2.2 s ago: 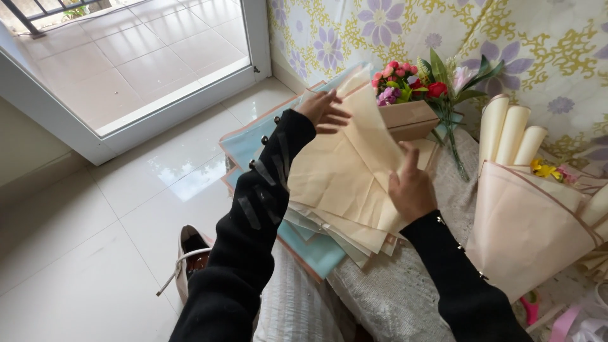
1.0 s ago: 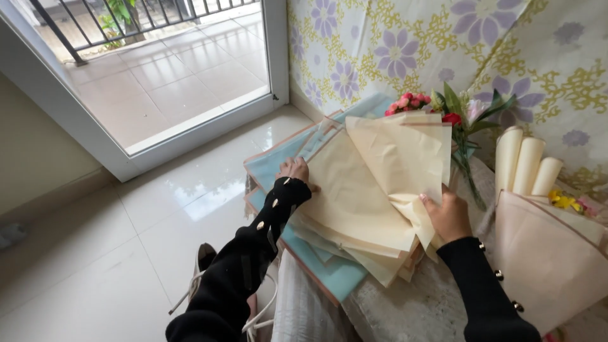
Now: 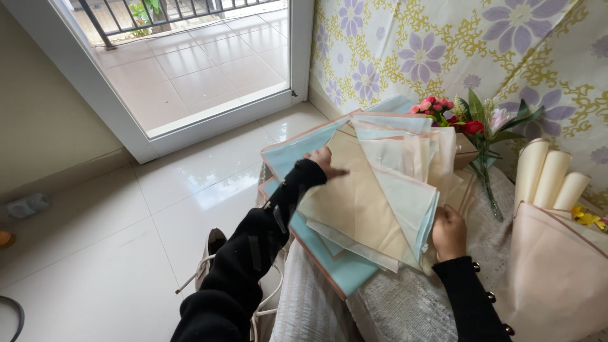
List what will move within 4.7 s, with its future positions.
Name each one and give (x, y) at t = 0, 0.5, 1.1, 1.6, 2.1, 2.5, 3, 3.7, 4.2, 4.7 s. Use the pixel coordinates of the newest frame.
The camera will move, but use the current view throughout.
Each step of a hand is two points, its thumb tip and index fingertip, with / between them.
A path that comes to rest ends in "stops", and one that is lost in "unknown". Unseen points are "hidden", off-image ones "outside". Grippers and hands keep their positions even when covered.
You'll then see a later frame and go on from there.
pale pink wrapping sheet: hidden hidden (386, 202) (386, 202) (387, 189) (387, 200) (343, 151) (485, 232) outside outside
bunch of cream and blue wrapping sheets: (399, 181) (408, 178) (410, 175) (413, 174) (414, 173) (415, 175) (406, 180) (416, 198) stops
left hand: (349, 172)/(326, 159) (357, 167)/(344, 161) (425, 176)/(416, 162) (383, 234)/(378, 230) (371, 216)/(371, 216) (359, 240)/(361, 237) (306, 144)/(312, 145) (457, 139)/(478, 123) (536, 197)/(526, 204) (562, 244)/(532, 230)
right hand: (440, 210)/(432, 216) (451, 208)/(443, 206) (417, 215)/(432, 208) (423, 213)/(438, 207) (426, 210)/(442, 195) (434, 201)/(448, 186) (439, 207)/(453, 196) (589, 236)/(492, 185) outside outside

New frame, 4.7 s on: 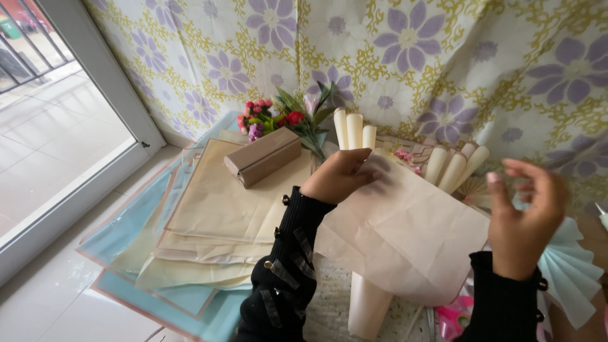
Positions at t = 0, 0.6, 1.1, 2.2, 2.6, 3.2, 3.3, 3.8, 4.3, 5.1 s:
pale pink wrapping sheet: (404, 231) (401, 247) (412, 249) (419, 180) (374, 155) (322, 138) (327, 139) (352, 152) (364, 160) (372, 160)
left hand: (378, 176)/(357, 175) (411, 203)/(393, 182) (417, 206)/(405, 189) (397, 165)/(405, 169) (361, 139)/(370, 144) (310, 125)/(320, 127) (321, 125)/(330, 131) (363, 134)/(371, 145) (369, 137)/(380, 144) (373, 137)/(381, 146)
right hand: (494, 173)/(508, 165) (435, 185)/(433, 191) (443, 187)/(439, 194) (395, 193)/(397, 193) (397, 214)/(400, 216) (388, 232)/(394, 237) (376, 237)/(380, 237) (359, 234)/(357, 234) (348, 238)/(349, 230) (349, 230)/(362, 194)

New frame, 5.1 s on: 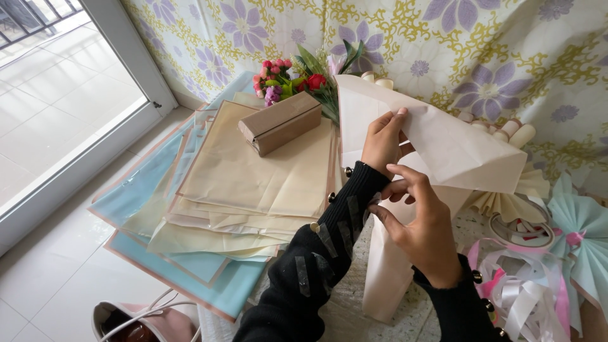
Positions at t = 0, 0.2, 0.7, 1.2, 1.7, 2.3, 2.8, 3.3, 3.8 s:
left hand: (404, 108)/(412, 119) (407, 112)/(418, 114) (409, 111)/(420, 115) (407, 107)/(417, 119) (409, 109)/(418, 121) (409, 108)/(418, 121) (412, 109)/(424, 118) stops
right hand: (371, 209)/(390, 171) (378, 198)/(391, 179) (377, 195)/(382, 188) (378, 208)/(382, 211) (381, 206)/(387, 209) (379, 209)/(382, 211) (375, 208)/(368, 201) (380, 208)/(371, 209) (378, 207)/(377, 207)

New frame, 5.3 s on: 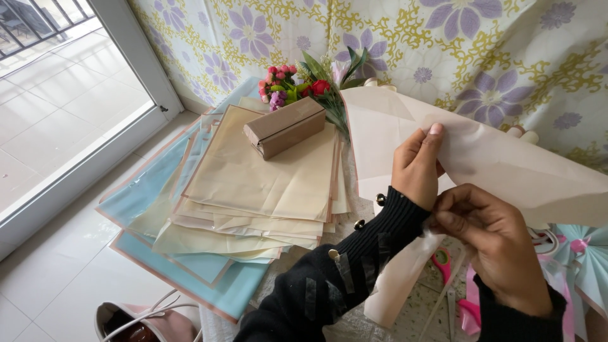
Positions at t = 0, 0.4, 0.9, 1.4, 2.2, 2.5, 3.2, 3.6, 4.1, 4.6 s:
pale pink wrapping sheet: (461, 154) (441, 144) (412, 124) (388, 126) (420, 152) (422, 152) (417, 150) (424, 156) (431, 154) (429, 169)
clear tape strip: (429, 223) (429, 221) (491, 169) (471, 166) (484, 171) hidden hidden hidden hidden hidden
left hand: (437, 126)/(445, 148) (412, 109)/(419, 125) (460, 168)/(456, 146) (451, 142)/(427, 163) (474, 170)/(447, 182) (484, 158)/(460, 187) (404, 112)/(413, 122) (415, 119)/(423, 128) (413, 108)/(418, 124) (405, 147)/(407, 146)
right hand: (442, 214)/(438, 212) (456, 229)/(454, 228) (503, 182)/(503, 173) (484, 179)/(482, 175) (489, 181)/(491, 171) (476, 183)/(476, 185) (367, 222)/(366, 215) (369, 208)/(372, 204) (365, 219)/(366, 199) (543, 172)/(514, 160)

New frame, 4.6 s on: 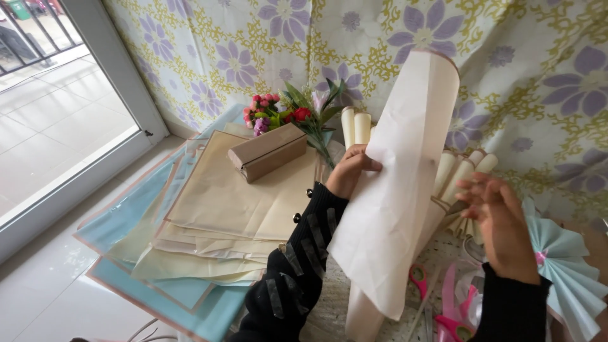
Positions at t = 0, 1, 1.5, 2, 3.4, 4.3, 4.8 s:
pale pink wrapping sheet: (399, 185) (416, 222) (408, 196) (412, 194) (401, 213) (399, 238) (395, 257)
left hand: (377, 166)/(379, 165) (386, 165)/(386, 166) (366, 147)/(370, 149) (385, 153)/(383, 152) (360, 161)/(365, 166) (368, 176)/(369, 172) (408, 186)/(412, 157)
right hand: (493, 186)/(472, 176) (438, 193)/(477, 177) (478, 189)/(487, 186) (439, 200)/(472, 182) (441, 194)/(455, 186) (471, 183)/(477, 168) (442, 194)/(454, 169)

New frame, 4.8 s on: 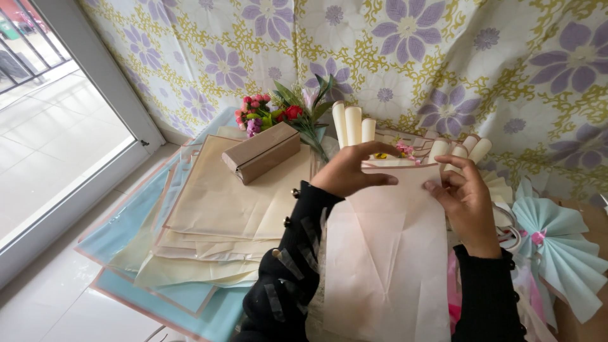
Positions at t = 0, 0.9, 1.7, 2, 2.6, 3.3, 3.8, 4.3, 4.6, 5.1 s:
pale pink wrapping sheet: (388, 255) (391, 260) (393, 258) (394, 261) (393, 262) (401, 252) (396, 257) (395, 255) (396, 256) (402, 261)
left hand: (395, 181)/(397, 152) (395, 204)/(400, 173) (412, 190)/(414, 182) (408, 186)/(410, 185) (401, 189)/(405, 189) (399, 182)/(403, 176) (405, 181)/(407, 180) (405, 183)/(408, 181) (404, 182)/(407, 182) (402, 181)/(405, 187)
right hand: (430, 187)/(441, 160) (401, 211)/(402, 191) (417, 195)/(432, 166) (414, 200)/(431, 166) (410, 207)/(423, 168) (416, 199)/(429, 162) (417, 198)/(443, 154) (412, 194)/(443, 154) (412, 195)/(439, 157) (417, 203)/(439, 170)

